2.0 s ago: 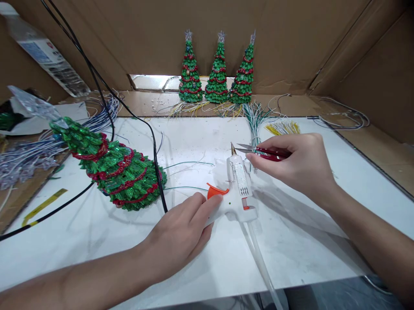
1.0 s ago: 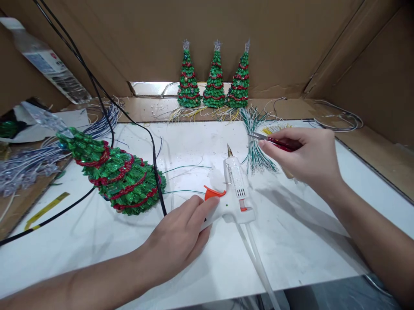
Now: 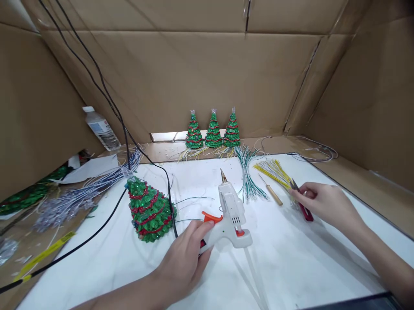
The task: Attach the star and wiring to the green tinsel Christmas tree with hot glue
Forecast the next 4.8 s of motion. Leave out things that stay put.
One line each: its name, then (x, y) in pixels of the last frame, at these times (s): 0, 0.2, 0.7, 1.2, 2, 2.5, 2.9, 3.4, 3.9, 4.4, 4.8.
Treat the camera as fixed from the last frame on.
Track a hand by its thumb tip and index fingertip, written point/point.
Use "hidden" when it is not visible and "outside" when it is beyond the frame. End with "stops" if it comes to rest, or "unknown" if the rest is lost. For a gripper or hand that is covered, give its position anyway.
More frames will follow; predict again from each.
white hot glue gun with orange trigger: (230, 222) (229, 222) (233, 232) (226, 223) (211, 199) (234, 179) (228, 184) (225, 194) (220, 196) (215, 197) (208, 200)
red thread snips: (301, 201) (297, 206) (284, 205) (277, 207) stops
left hand: (205, 246)/(213, 225) (204, 247)/(211, 226) (203, 252)/(213, 237) (201, 251)/(206, 235) (201, 254)/(189, 222) (84, 196)/(70, 184) (129, 177)/(133, 180) (125, 181)/(127, 187) (126, 180)/(131, 184) stops
right hand: (292, 191)/(304, 203) (286, 192)/(298, 204) (278, 191)/(289, 201) (267, 199)/(282, 215) (197, 219)/(188, 208) (216, 194)/(224, 199) (208, 207)/(223, 211) (201, 218)/(221, 221) (203, 226)/(219, 221) (201, 231)/(219, 229) (198, 224)/(216, 231)

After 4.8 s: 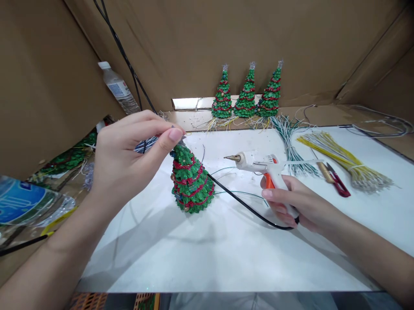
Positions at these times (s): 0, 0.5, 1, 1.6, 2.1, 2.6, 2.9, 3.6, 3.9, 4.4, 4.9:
white hot glue gun with orange trigger: (267, 167) (263, 166) (276, 162) (280, 183) (274, 193) (274, 195) (274, 197) (276, 201) stops
wooden-handled awl: (324, 171) (324, 171) (324, 171) (324, 171) (326, 166) (335, 150) (324, 117) (323, 132) stops
left hand: (180, 134)/(184, 140) (181, 134)/(186, 140) (230, 220)/(239, 215) (276, 218)/(271, 199) (260, 220)/(260, 206) (261, 217)/(265, 214) (259, 217)/(263, 215) (257, 219)/(258, 221) stops
right hand: (259, 192)/(275, 201) (260, 191)/(279, 205) (264, 176)/(264, 187) (264, 210)/(250, 200) (330, 164)/(335, 172) (330, 151)/(331, 159) (330, 118)/(324, 117) (334, 120)/(322, 130) (335, 122)/(322, 130) (331, 123)/(320, 132) (336, 122)/(323, 130)

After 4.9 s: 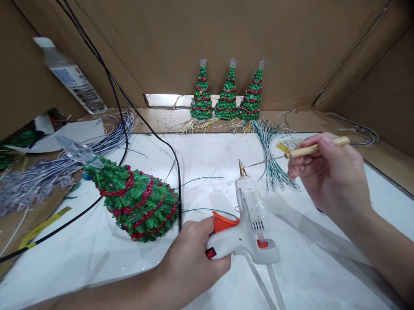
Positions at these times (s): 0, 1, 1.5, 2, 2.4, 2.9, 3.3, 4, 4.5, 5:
wooden-handled awl: (301, 152) (299, 153) (294, 153) (293, 152) (292, 153) (293, 155) (298, 157) (305, 156) (304, 158) (301, 158)
left hand: (225, 254)/(225, 254) (224, 253)/(226, 251) (225, 252)/(231, 248) (224, 252)/(226, 252) (225, 251)/(229, 250) (225, 252)/(228, 250) (225, 253)/(231, 247) stops
right hand: (316, 139)/(303, 147) (315, 140)/(301, 149) (309, 138)/(294, 149) (308, 138)/(292, 149) (304, 140)/(293, 150) (303, 143)/(296, 151) (306, 150)/(306, 153) (314, 143)/(314, 155) (319, 147)/(313, 155) (315, 148)/(311, 155)

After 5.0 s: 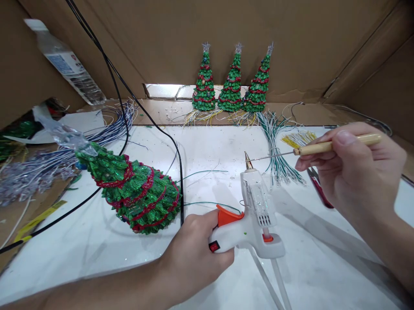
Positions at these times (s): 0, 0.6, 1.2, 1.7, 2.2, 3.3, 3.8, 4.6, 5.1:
white hot glue gun with orange trigger: (256, 221) (256, 221) (255, 220) (256, 220) (255, 221) (256, 221) (252, 217) (250, 217) (251, 214)
wooden-handled awl: (314, 149) (320, 152) (320, 152) (314, 150) (307, 150) (316, 145) (324, 134) (309, 150) (305, 156)
left hand: (226, 247)/(235, 238) (226, 244)/(236, 237) (225, 246)/(232, 242) (226, 245)/(234, 238) (226, 244)/(236, 237) (226, 247)/(235, 238) (224, 247)/(234, 240) (231, 253)/(239, 240) (226, 245)/(235, 237)
right hand: (331, 138)/(326, 146) (338, 141)/(331, 150) (341, 140)/(333, 150) (332, 140)/(326, 149) (324, 138)/(321, 146) (331, 132)/(325, 141) (341, 125)/(331, 130) (309, 151)/(313, 149) (301, 153)/(309, 156)

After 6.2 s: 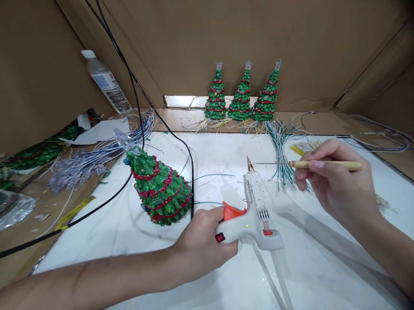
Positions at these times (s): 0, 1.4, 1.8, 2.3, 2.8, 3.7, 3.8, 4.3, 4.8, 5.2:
white hot glue gun with orange trigger: (257, 215) (257, 216) (257, 215) (257, 214) (256, 212) (255, 203) stops
wooden-handled awl: (305, 164) (309, 165) (310, 164) (310, 158) (312, 161) (317, 176) (309, 182) (280, 211) (277, 212) (279, 209)
left hand: (231, 242)/(239, 236) (231, 243)/(238, 238) (231, 242)/(237, 237) (232, 240)/(237, 234) (238, 234)/(239, 234) (240, 232)/(228, 224) (230, 236)/(226, 228) (226, 238)/(224, 225) (224, 239)/(226, 235) (224, 237)/(225, 237)
right hand: (305, 163)/(314, 163) (309, 163)/(319, 164) (309, 163)/(318, 164) (315, 156)/(324, 158) (318, 145)/(315, 157) (326, 155)/(315, 172) (316, 161)/(308, 179) (278, 191)/(279, 210) (276, 192)/(277, 212) (279, 188)/(280, 207)

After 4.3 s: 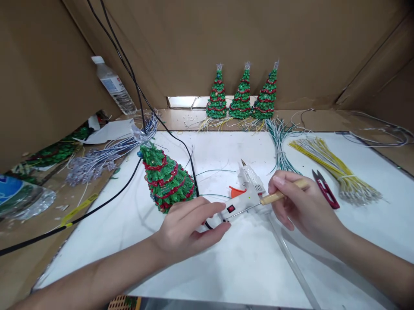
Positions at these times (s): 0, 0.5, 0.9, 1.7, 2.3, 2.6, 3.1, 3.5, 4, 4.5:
wooden-handled awl: (274, 197) (271, 198) (273, 196) (281, 183) stops
left hand: (225, 222)/(223, 210) (224, 223)/(225, 219) (224, 221)/(224, 220) (219, 223)/(222, 224) (222, 229)/(222, 230) (223, 231)/(221, 230) (223, 237)/(224, 227) (224, 235)/(222, 228) (215, 223)/(222, 223) (221, 226)/(219, 226)
right hand: (271, 179)/(272, 197) (269, 180)/(271, 199) (272, 177)/(274, 195) (281, 164)/(281, 182) (281, 164)/(281, 180) stops

